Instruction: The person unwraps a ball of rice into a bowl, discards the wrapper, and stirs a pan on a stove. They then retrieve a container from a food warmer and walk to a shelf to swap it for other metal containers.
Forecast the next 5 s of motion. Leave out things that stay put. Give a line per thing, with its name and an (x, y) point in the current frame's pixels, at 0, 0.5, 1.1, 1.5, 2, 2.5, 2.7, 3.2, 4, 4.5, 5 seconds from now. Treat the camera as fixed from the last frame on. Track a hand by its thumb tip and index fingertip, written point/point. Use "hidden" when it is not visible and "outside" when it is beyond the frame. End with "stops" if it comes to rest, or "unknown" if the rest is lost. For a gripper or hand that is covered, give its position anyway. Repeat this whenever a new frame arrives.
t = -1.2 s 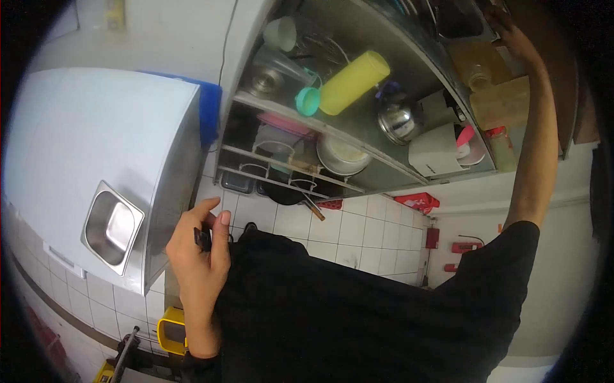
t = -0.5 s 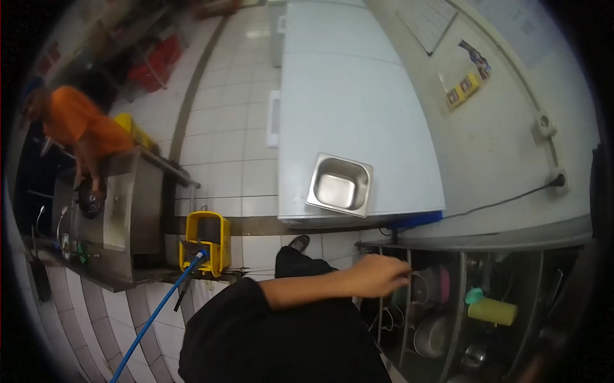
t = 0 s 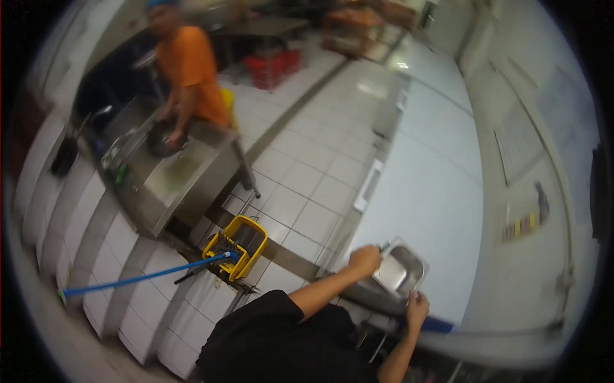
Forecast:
square stainless steel container: (399, 270) (404, 273) (407, 274) (380, 220) (390, 224) (413, 263) (398, 281) (369, 291) (343, 201) (372, 239) (380, 255)
square stainless steel container: hidden hidden hidden (401, 276) (447, 379) hidden hidden hidden hidden hidden hidden
black marker and small black device: (383, 249) (374, 242) (363, 232) (354, 224) (362, 235) (384, 271) (365, 291) (328, 295) (310, 195) (327, 224) (346, 258)
left hand: (380, 257)/(375, 254) (383, 262)/(380, 262) (400, 264)/(391, 260) (371, 221)/(368, 221) (380, 230)/(376, 232) (404, 268)/(399, 266) (387, 289)/(384, 284) (348, 295)/(345, 295) (325, 195)/(316, 198) (355, 236)/(341, 240) (365, 255)/(356, 259)
right hand: (412, 292)/(419, 292) (418, 287)/(426, 289) (427, 282)/(429, 287) (419, 284)/(420, 292) outside unknown

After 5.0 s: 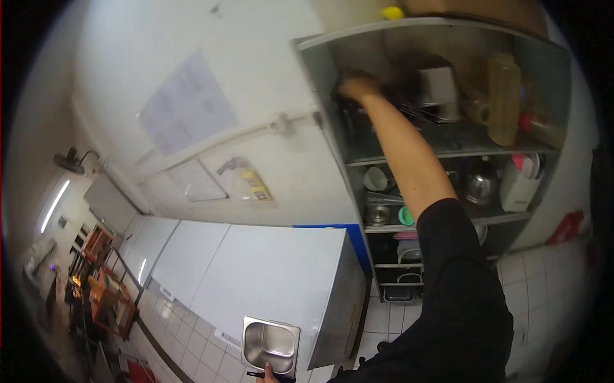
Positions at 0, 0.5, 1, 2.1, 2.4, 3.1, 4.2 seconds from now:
square stainless steel container: (271, 347) (269, 354) (257, 353) hidden hidden outside (127, 375)
black marker and small black device: (272, 376) outside (262, 382) hidden hidden outside outside
flat metal container lid: (349, 84) (363, 52) hidden hidden hidden hidden (190, 329)
left hand: (266, 364)/(273, 368) (263, 373)/(264, 374) (255, 371)/(261, 369) unknown
right hand: (342, 82)/(347, 78) (367, 63)/(374, 67) (357, 159)/(362, 148) (211, 378)/(217, 376) (194, 380)/(200, 379) (152, 354)/(155, 353) (186, 330)/(192, 328)

